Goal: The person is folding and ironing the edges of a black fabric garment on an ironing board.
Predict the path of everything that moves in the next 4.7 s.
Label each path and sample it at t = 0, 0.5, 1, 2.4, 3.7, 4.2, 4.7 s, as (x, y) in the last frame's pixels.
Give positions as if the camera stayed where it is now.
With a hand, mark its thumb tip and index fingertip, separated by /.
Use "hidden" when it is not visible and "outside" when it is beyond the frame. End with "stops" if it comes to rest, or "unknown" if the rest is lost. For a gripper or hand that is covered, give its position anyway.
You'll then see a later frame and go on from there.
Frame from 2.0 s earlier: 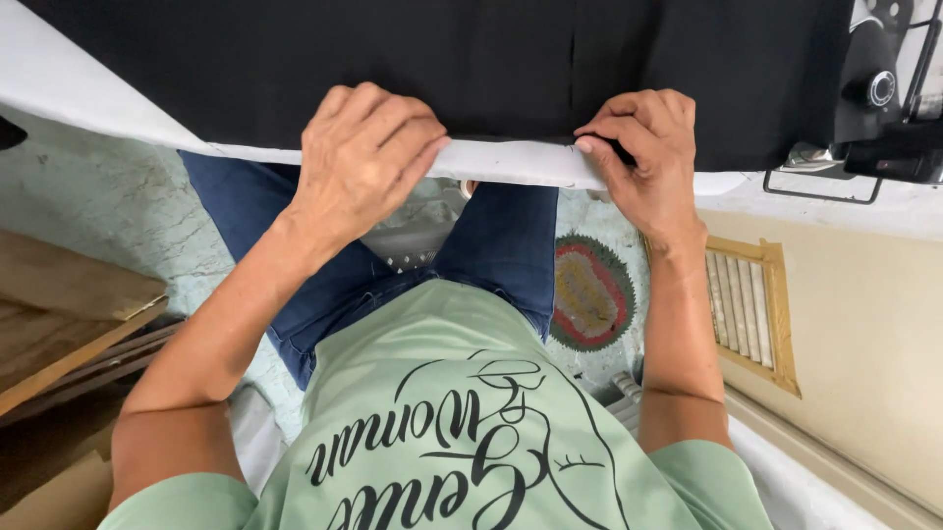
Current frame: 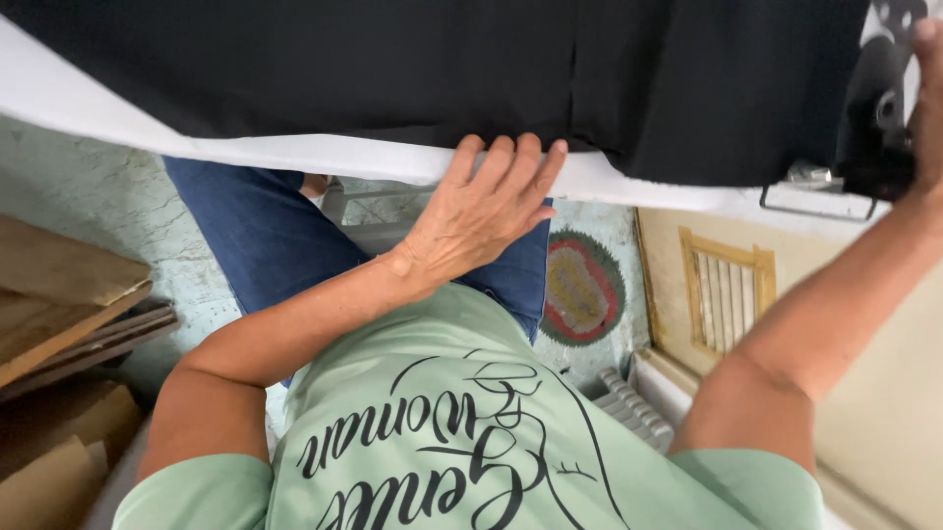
black fabric garment: (516, 74) (527, 63) (505, 71) (478, 69) (438, 38) (447, 27) (419, 17)
chrome and black steam iron: (881, 121) (858, 186) (848, 214) (593, 231) (531, 199) (504, 188) (496, 187)
left hand: (555, 205)/(559, 140) (544, 199)/(552, 141) (488, 145)/(539, 112) (395, 120)/(361, 129) (327, 109)/(282, 105) (330, 108)/(288, 106) (317, 102)/(273, 104)

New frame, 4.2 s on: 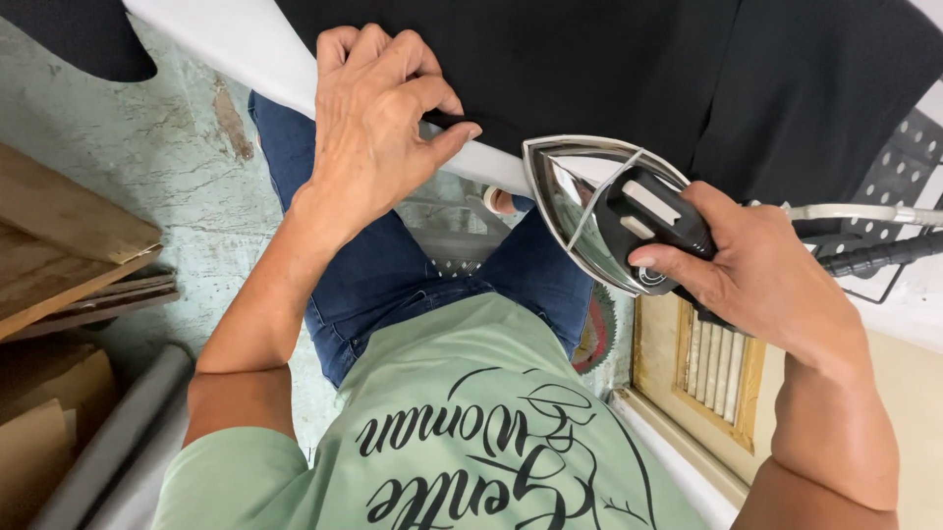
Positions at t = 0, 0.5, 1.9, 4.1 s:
black fabric garment: (626, 77) (610, 65) (593, 33) (550, 1)
chrome and black steam iron: (631, 224) (625, 222) (583, 200) (542, 186)
left hand: (484, 122)/(452, 114) (476, 115)/(441, 109) (429, 96)/(392, 85) outside
right hand: (644, 262)/(671, 232) (641, 256)/(664, 235) (599, 242)/(629, 202) (540, 193)/(609, 186)

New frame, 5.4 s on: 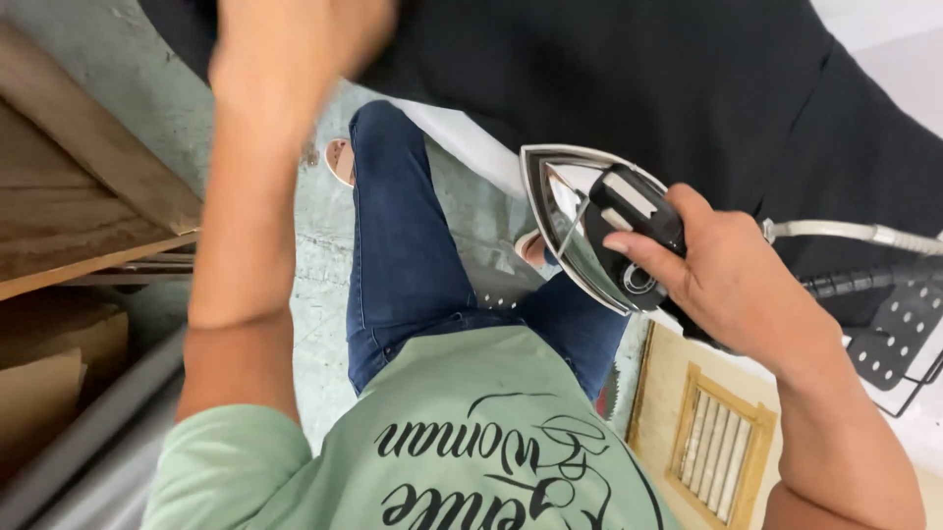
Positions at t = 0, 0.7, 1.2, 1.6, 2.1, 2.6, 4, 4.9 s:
black fabric garment: (656, 88) (657, 115) (653, 83) (635, 62) (624, 55) (625, 48) (612, 14) hidden
chrome and black steam iron: (616, 233) (649, 258) (603, 220) (608, 226) (609, 211) (584, 197) (537, 172) (523, 160)
left hand: (500, 80)/(506, 71) (527, 137)/(498, 124) (497, 127)/(472, 106) (461, 116)/(451, 102) (457, 98)/(432, 93) (450, 104)/(426, 93) (385, 62)/(367, 57) unknown
right hand: (619, 245)/(669, 246) (663, 292)/(686, 268) (605, 251)/(657, 233) (614, 261)/(656, 235) (618, 228)/(676, 225) (592, 212)/(659, 214) (527, 161)/(610, 164) (459, 119)/(492, 113)

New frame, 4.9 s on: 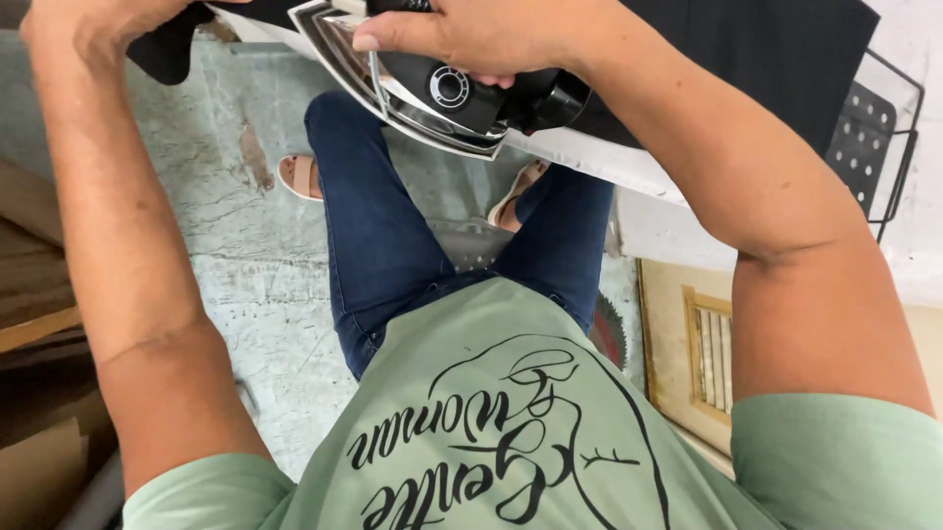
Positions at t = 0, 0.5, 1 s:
chrome and black steam iron: (439, 77) (424, 79) (455, 96)
right hand: (364, 42)/(398, 41) (360, 40)/outside (405, 69)/(486, 55)

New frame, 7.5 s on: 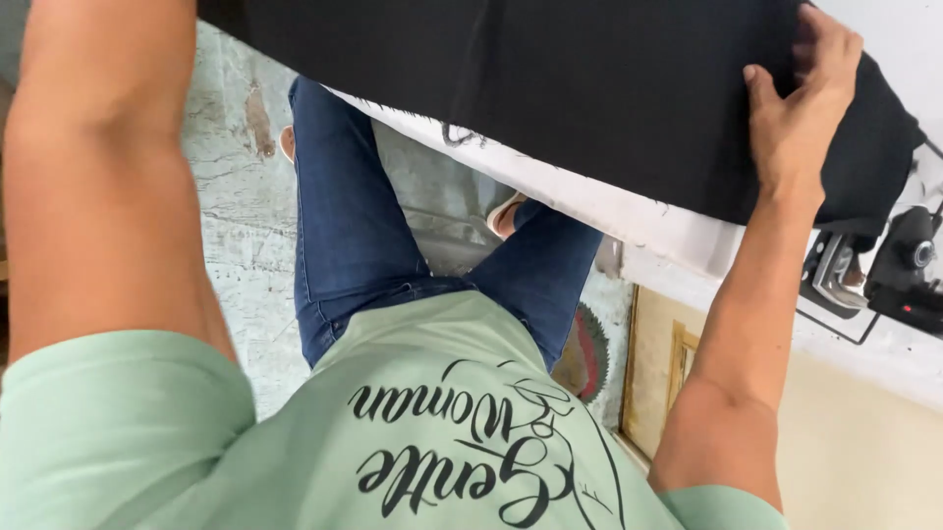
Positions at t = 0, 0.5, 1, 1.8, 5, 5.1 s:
black fabric garment: (589, 91) (602, 70) (612, 55) (631, 50) (655, 49) (661, 46)
chrome and black steam iron: (891, 268) (891, 268) (891, 268) (891, 268) (909, 253) (863, 239)
right hand: (748, 76)/(790, 26) (725, 76)/(742, 28) (708, 94)/(735, 50) (690, 126)/(690, 127) outside outside/(942, 225)

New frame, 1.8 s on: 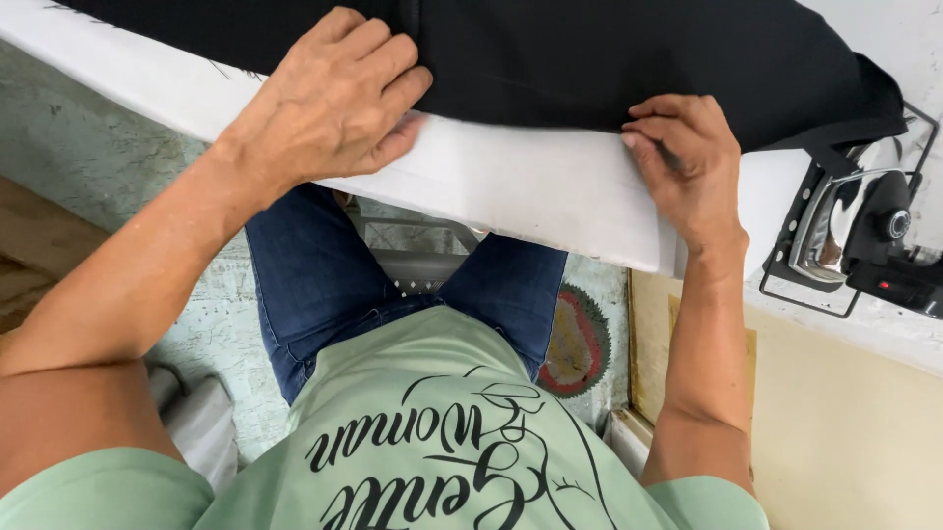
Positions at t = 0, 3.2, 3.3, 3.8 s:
black fabric garment: (545, 62) (569, 59) (574, 55) (575, 39)
chrome and black steam iron: (872, 236) (887, 226) (829, 226) (629, 210)
left hand: (413, 90)/(403, 82) (430, 94)/(536, 106) stops
right hand: (627, 130)/(627, 131) outside (932, 264)/(924, 187) (642, 171)/(725, 185)

